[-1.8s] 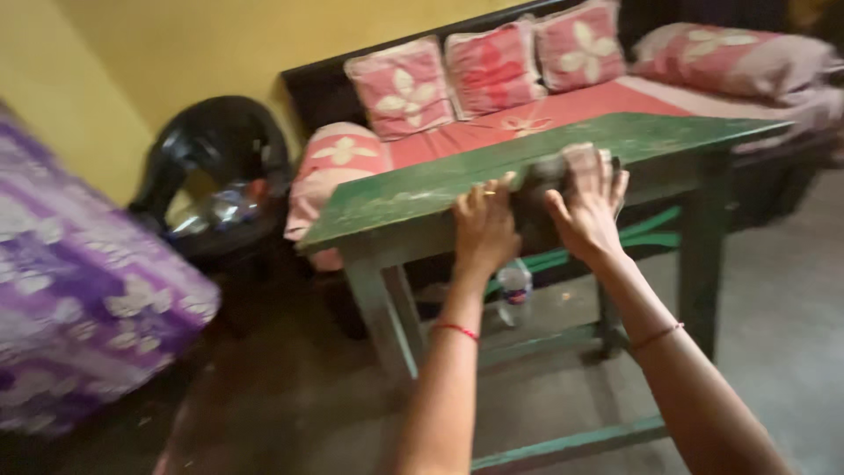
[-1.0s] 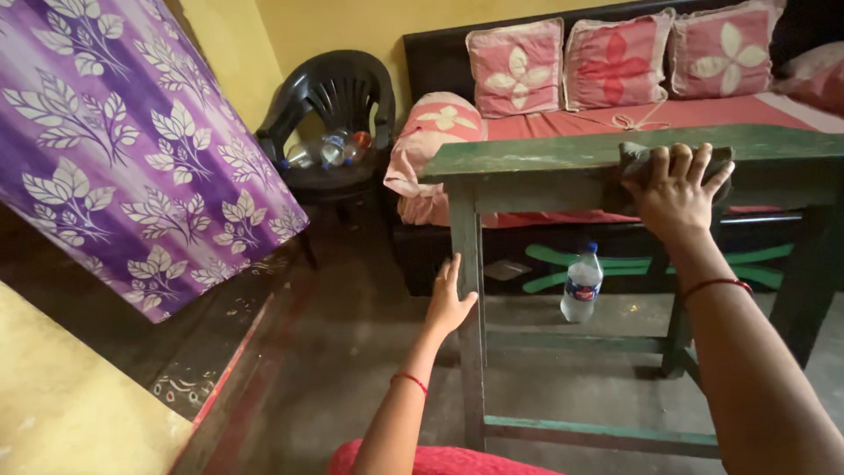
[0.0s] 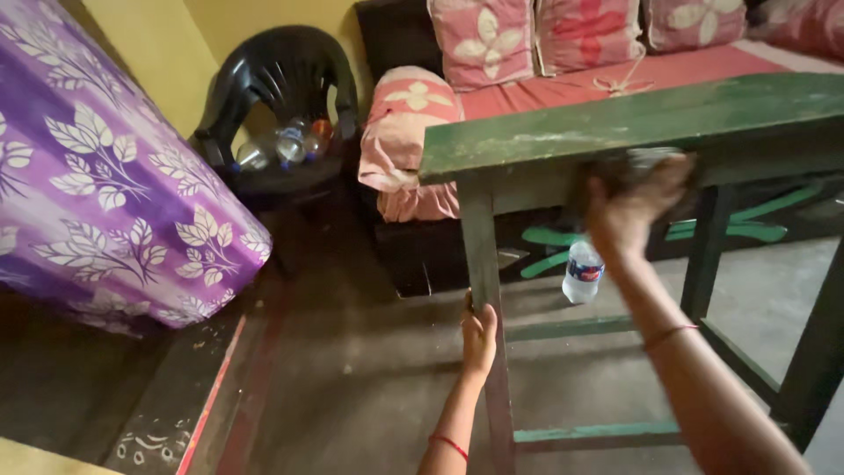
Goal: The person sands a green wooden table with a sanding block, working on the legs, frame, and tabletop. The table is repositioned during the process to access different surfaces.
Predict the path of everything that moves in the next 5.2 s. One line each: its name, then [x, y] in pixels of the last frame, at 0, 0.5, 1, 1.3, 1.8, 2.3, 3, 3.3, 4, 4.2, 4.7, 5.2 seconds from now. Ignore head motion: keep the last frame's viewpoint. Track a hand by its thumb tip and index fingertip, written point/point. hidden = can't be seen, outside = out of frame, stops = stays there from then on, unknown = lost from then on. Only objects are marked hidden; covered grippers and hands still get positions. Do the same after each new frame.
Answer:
dark grey-green sanding cloth: [636, 182] [505, 255] [476, 218] [476, 208] [480, 204] [489, 275] [477, 191] [490, 207] [479, 182] [482, 173] [493, 208] [480, 248]
left hand: [490, 309]/[481, 291] [461, 292]/[485, 283] [464, 282]/[472, 280] [511, 320]/[476, 301] [510, 334]/[476, 304] [510, 340]/[490, 310] [502, 307]/[474, 292] [506, 310]/[478, 297] [505, 308]/[485, 295] [508, 309]/[486, 295] [513, 315]/[481, 294] [503, 313]/[483, 284]
right hand: [592, 178]/[675, 156] [463, 286]/[491, 243] [460, 212]/[500, 183] [461, 203]/[493, 181] [466, 199]/[498, 176] [473, 278]/[513, 244] [461, 188]/[472, 171] [466, 237]/[465, 213] [463, 203]/[485, 167] [465, 177]/[497, 159] [483, 207]/[483, 202] [461, 260]/[474, 222]

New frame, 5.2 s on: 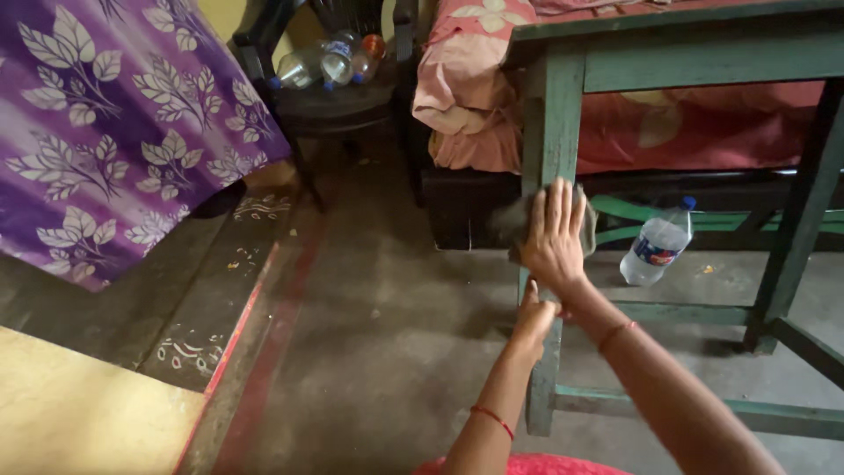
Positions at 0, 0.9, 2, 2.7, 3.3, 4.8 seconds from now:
dark grey-green sanding cloth: [547, 224] [583, 190] [594, 371] [646, 397] [754, 405] [679, 398]
left hand: [562, 305]/[538, 266] [511, 267]/[510, 262] [571, 306]/[547, 293] [629, 378]/[613, 322] [587, 425]/[597, 368] [598, 392]/[604, 373]
right hand: [520, 236]/[545, 191] [534, 195]/[537, 166] [569, 403]/[563, 366] [612, 405]/[614, 377] [715, 405]/[735, 380] [644, 404]/[654, 378]

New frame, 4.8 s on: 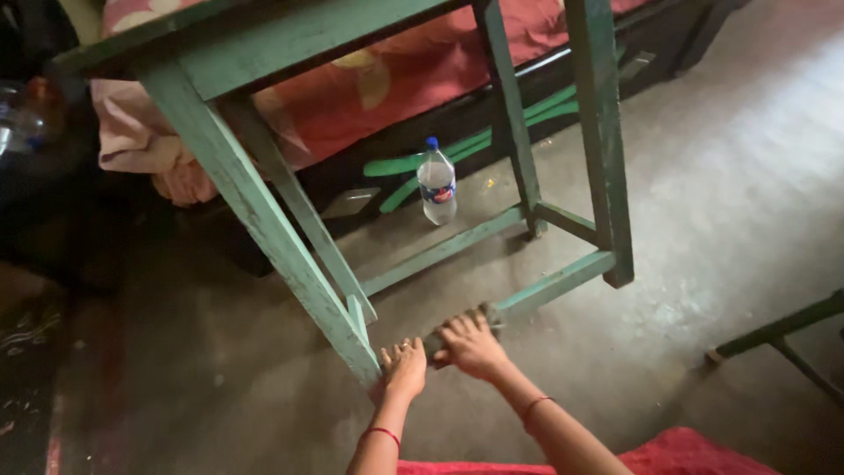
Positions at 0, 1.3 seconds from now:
dark grey-green sanding cloth: [464, 332] [578, 329]
right hand: [441, 354]/[443, 327] [576, 328]/[579, 316]

